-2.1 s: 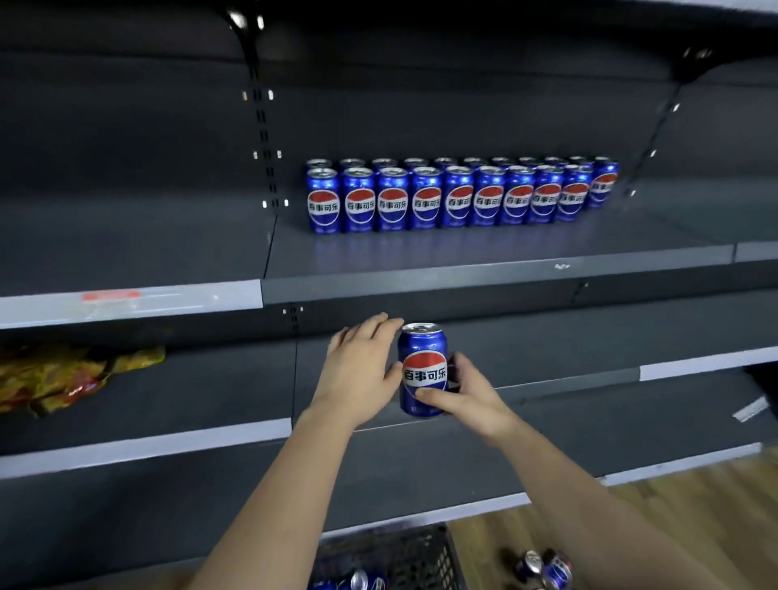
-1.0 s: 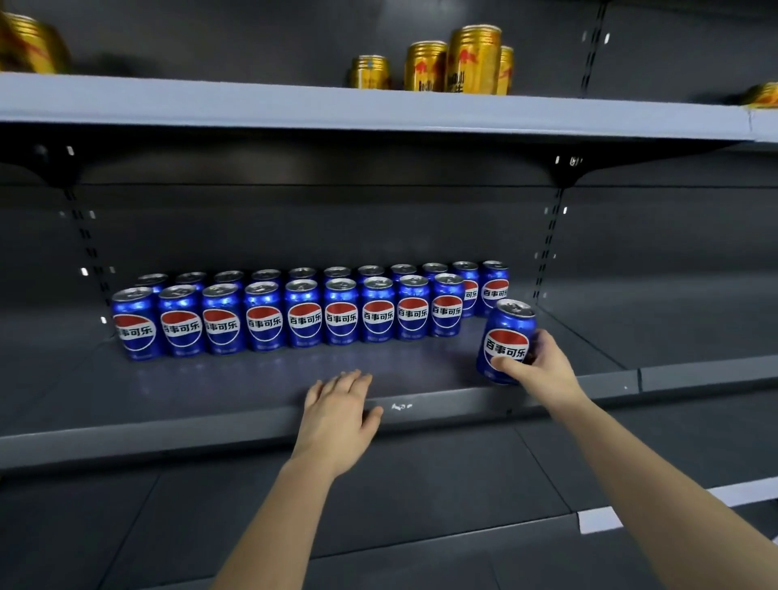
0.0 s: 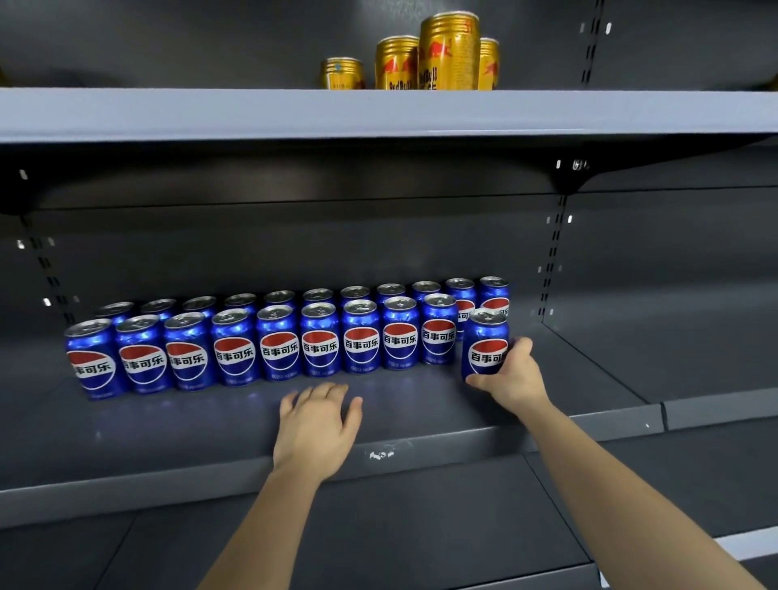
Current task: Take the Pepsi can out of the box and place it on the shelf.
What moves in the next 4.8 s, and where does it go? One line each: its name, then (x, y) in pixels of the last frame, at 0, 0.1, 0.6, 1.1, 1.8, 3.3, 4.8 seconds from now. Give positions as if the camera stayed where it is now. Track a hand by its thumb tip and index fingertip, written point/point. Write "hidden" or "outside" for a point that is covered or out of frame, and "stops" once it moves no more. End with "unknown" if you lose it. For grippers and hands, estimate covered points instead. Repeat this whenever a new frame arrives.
blue Pepsi can: (485, 348) (483, 343) (478, 330) (476, 323) (476, 323) (405, 368) (405, 368)
left hand: (356, 393)/(347, 377) (357, 396)/(349, 384) (353, 398)/(343, 391) (351, 397)/(341, 391) (360, 398)/(347, 383) outside outside
right hand: (468, 379)/(503, 349) (466, 375)/(501, 348) (457, 362)/(492, 345) (465, 353)/(490, 332) (469, 355)/(490, 338) outside outside

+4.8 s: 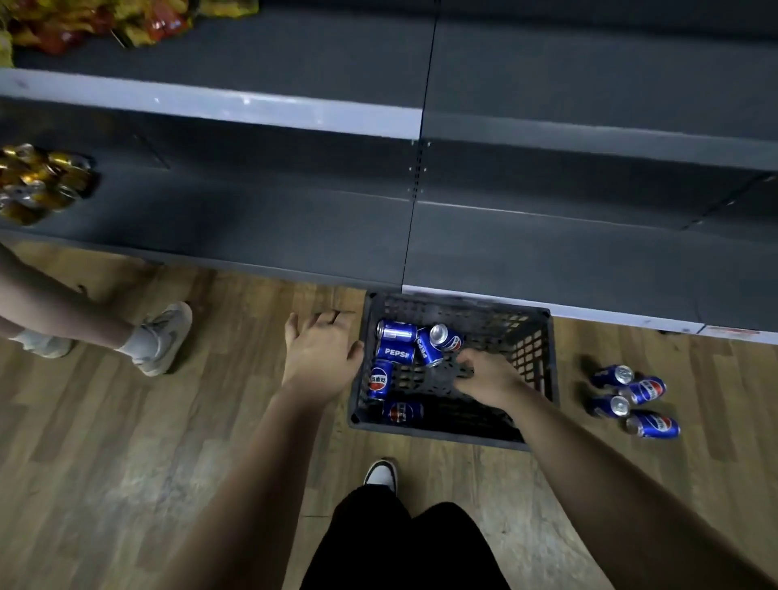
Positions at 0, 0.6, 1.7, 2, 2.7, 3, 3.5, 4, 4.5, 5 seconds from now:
blue Pepsi can: (402, 411) (402, 411) (399, 414) (399, 414) (467, 355) (553, 284) outside hidden hidden hidden
left hand: (359, 336)/(352, 311) (353, 368)/(348, 355) (356, 371)/(347, 357) (359, 369)/(352, 355) (406, 323)/(399, 300) (467, 236)/(459, 203) (721, 26)/outside outside outside outside
right hand: (453, 385)/(455, 363) (420, 401)/(423, 384) (407, 419)/(411, 406) (403, 419)/(410, 411) (469, 367)/(480, 358) (538, 324)/(530, 312) outside outside unknown

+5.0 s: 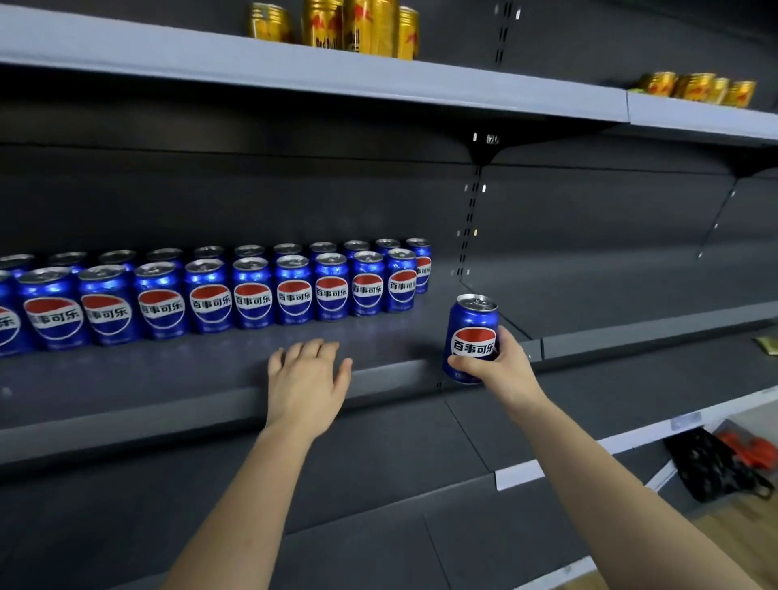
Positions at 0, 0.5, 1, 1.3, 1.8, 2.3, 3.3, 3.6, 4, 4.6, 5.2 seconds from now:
blue Pepsi can: (470, 339) (439, 305) (435, 288) (434, 280) (432, 278) (432, 278) (430, 278) (430, 278) (430, 278) (430, 278) hidden
left hand: (344, 358)/(334, 340) (347, 331)/(341, 331) (342, 334)/(334, 321) (340, 335)/(330, 321) (339, 333)/(327, 319) (337, 335)/(326, 324) (317, 357)/(310, 332) (286, 419)/(274, 385) outside outside outside
right hand: (451, 366)/(467, 334) (421, 329)/(439, 304) (420, 308)/(447, 292) (420, 301)/(440, 287) (427, 306)/(443, 285) (428, 305)/(443, 284) (401, 308)/(407, 301) (399, 362)/(402, 358) (362, 546)/(364, 523) outside outside

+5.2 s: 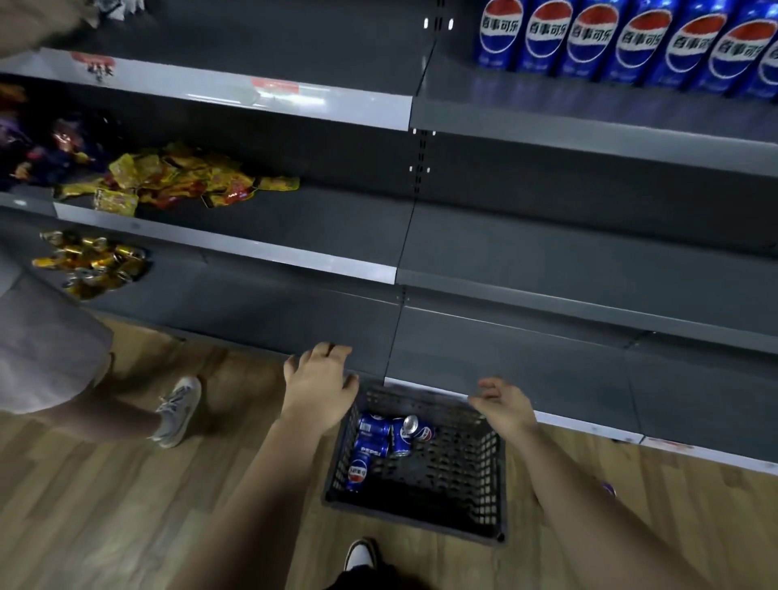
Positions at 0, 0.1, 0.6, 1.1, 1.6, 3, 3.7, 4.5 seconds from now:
blue Pepsi can: (418, 429) (418, 429) (418, 429) (418, 429) (419, 431) (429, 425) (475, 336) (480, 252)
left hand: (354, 369)/(349, 341) (348, 370)/(344, 344) (370, 407)/(367, 390) (387, 436)/(387, 420) (380, 444)/(379, 428) (395, 433)/(395, 418) (451, 371)/(441, 315) (455, 207)/(529, 180)
right hand: (468, 399)/(475, 388) (464, 401)/(470, 390) (443, 434)/(448, 418) (429, 453)/(436, 435) (420, 445)/(428, 428) (420, 428)/(434, 416) (481, 322)/(494, 311) (469, 270)/(486, 242)

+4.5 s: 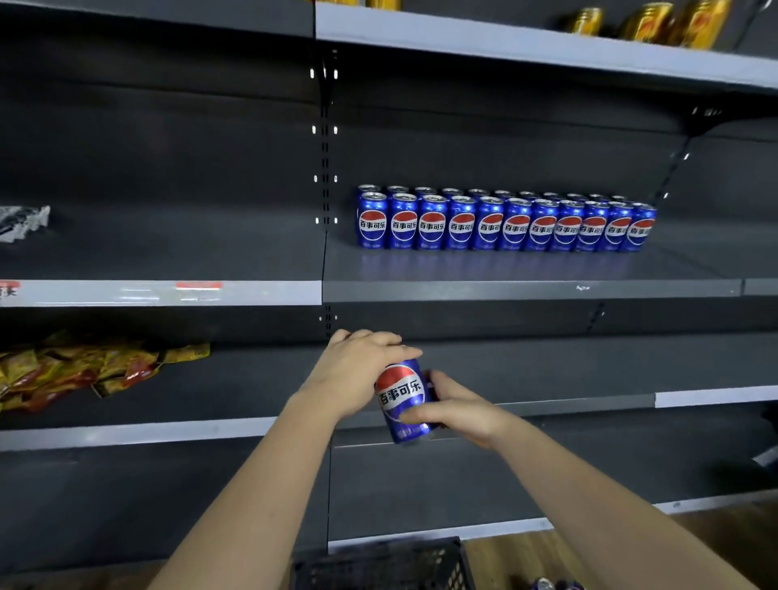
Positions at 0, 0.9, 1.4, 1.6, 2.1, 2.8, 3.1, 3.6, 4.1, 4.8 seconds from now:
blue Pepsi can: (404, 400) (429, 245) (416, 244) (410, 241) (385, 233) (377, 231) stops
left hand: (376, 367)/(423, 340) (381, 278)/(375, 264) (364, 267)/(362, 260) (365, 268)/(358, 266) (358, 271)/(351, 281) (361, 269)/(350, 280) (369, 286)/(357, 271) (361, 392)/(356, 375) (378, 498)/(364, 471) (345, 578)/(334, 555)
right hand: (399, 418)/(404, 388) (416, 253)/(434, 230) (402, 259)/(425, 237) (398, 260)/(418, 237) (374, 250)/(393, 228) (381, 266)/(396, 243) (410, 277)/(414, 259) (437, 387)/(446, 361) (449, 504)/(452, 478) (412, 582)/(425, 569)

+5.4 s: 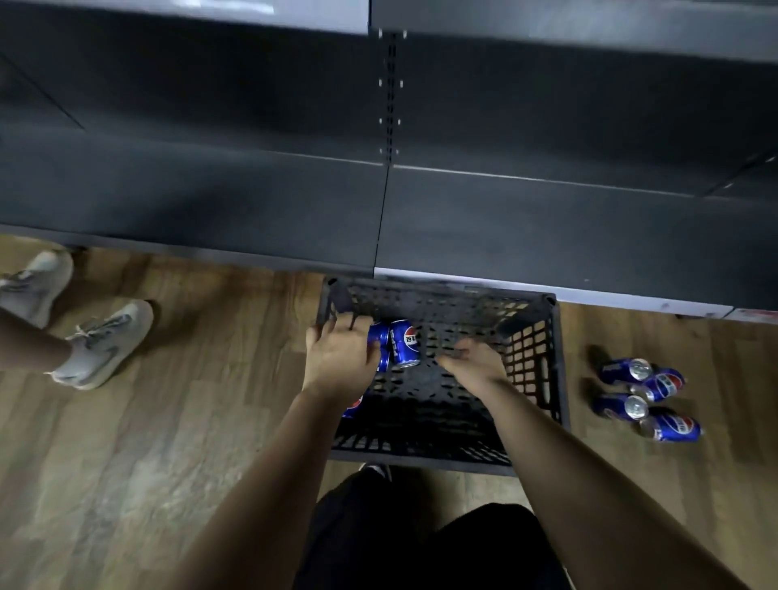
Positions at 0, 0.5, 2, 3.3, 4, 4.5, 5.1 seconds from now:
blue Pepsi can: (405, 343) (405, 343) (473, 331) hidden hidden hidden hidden
left hand: (375, 338)/(370, 318) (379, 352)/(374, 336) (407, 316)/(409, 272) unknown
right hand: (435, 356)/(452, 349) (411, 361)/(421, 358) (455, 341)/(468, 346) unknown

